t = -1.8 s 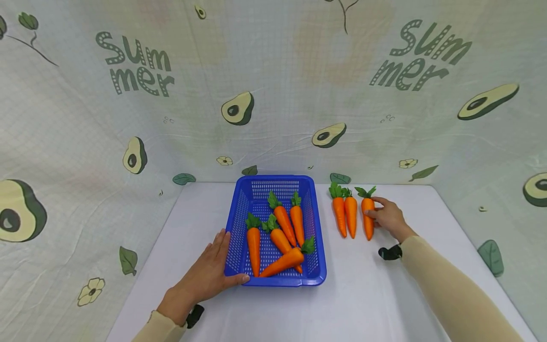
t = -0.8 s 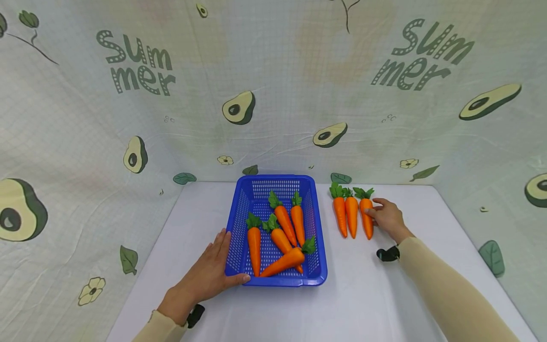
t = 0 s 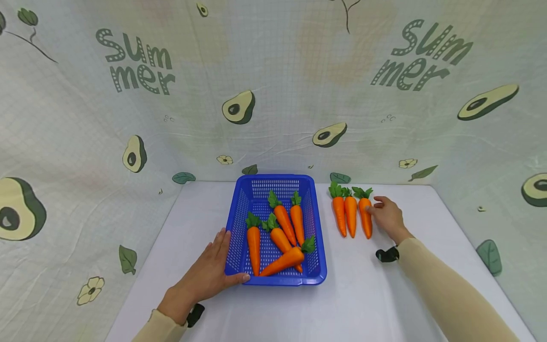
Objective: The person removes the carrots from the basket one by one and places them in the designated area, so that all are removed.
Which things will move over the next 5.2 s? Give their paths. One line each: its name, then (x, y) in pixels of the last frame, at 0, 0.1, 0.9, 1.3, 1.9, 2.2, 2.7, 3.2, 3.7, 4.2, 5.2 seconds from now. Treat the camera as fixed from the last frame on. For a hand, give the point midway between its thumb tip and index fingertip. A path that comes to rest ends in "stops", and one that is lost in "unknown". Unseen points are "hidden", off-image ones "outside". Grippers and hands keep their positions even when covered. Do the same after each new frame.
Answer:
orange toy carrot: (254, 247) (254, 247) (254, 247) (254, 247) (254, 247) (251, 247) (245, 241) (241, 244) (247, 231) (252, 218) (242, 241)
right hand: (377, 204) (377, 202) (313, 185) (271, 203) (257, 231) (254, 240) (248, 234) (240, 235) (246, 219) (259, 204) (243, 229)

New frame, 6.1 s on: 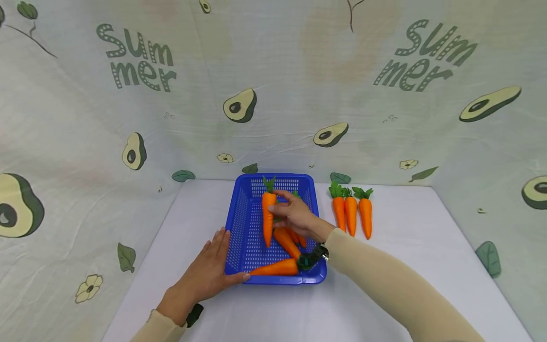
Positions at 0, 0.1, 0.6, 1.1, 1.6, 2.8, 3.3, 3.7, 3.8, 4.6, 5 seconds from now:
orange toy carrot: (268, 216) (271, 215) (288, 211) (308, 206) (330, 204) (382, 210) (385, 216) (383, 219) stops
right hand: (271, 201) (274, 200) (291, 196) (313, 190) (334, 188) (385, 196) (391, 203) (389, 207) stops

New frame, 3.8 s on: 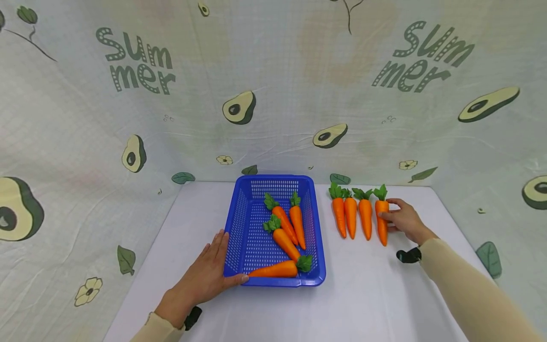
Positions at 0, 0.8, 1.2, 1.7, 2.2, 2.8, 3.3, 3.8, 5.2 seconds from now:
right hand: (389, 209) (387, 209) (386, 209) (390, 211) (390, 214) (390, 212) (388, 207) (367, 197) (276, 203)

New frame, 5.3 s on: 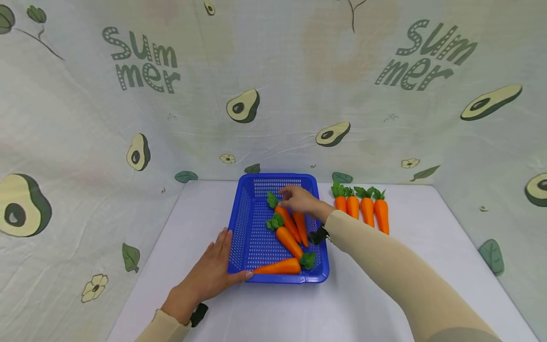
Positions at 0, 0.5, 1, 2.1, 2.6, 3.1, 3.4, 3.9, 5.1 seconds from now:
orange toy carrot: (289, 241) (287, 244) (280, 251) (273, 239) (272, 232) (276, 219) (281, 214) (293, 209) (333, 199)
right hand: (279, 202) (278, 232) (276, 250) (267, 232) (268, 222) (276, 209) (282, 204) (295, 197) (337, 187)

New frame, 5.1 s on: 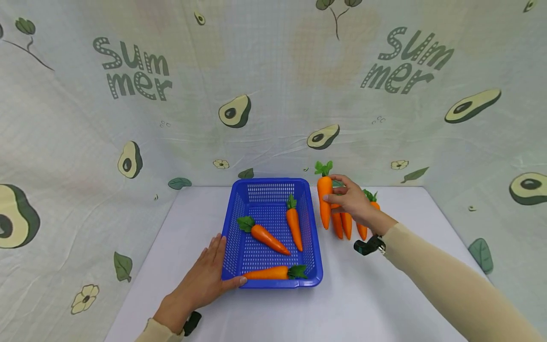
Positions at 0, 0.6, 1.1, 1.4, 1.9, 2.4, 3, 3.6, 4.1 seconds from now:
orange toy carrot: (325, 199) (360, 200) (389, 207) (396, 214) (392, 219) (390, 219) stops
right hand: (329, 188) (364, 188) (394, 197) (402, 205) (399, 210) (396, 212) (399, 211) (399, 214) (399, 208)

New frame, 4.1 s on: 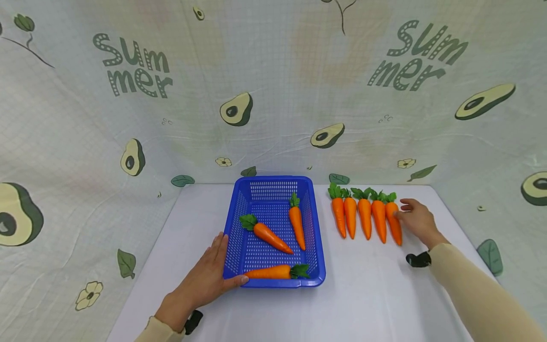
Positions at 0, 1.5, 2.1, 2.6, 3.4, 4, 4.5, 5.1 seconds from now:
orange toy carrot: (271, 237) (271, 237) (271, 237) (255, 246) (248, 244) (259, 222) (278, 213) (307, 203)
right hand: (405, 209) (277, 209) (264, 232) (249, 240) (243, 237) (259, 211) (280, 201) (311, 190)

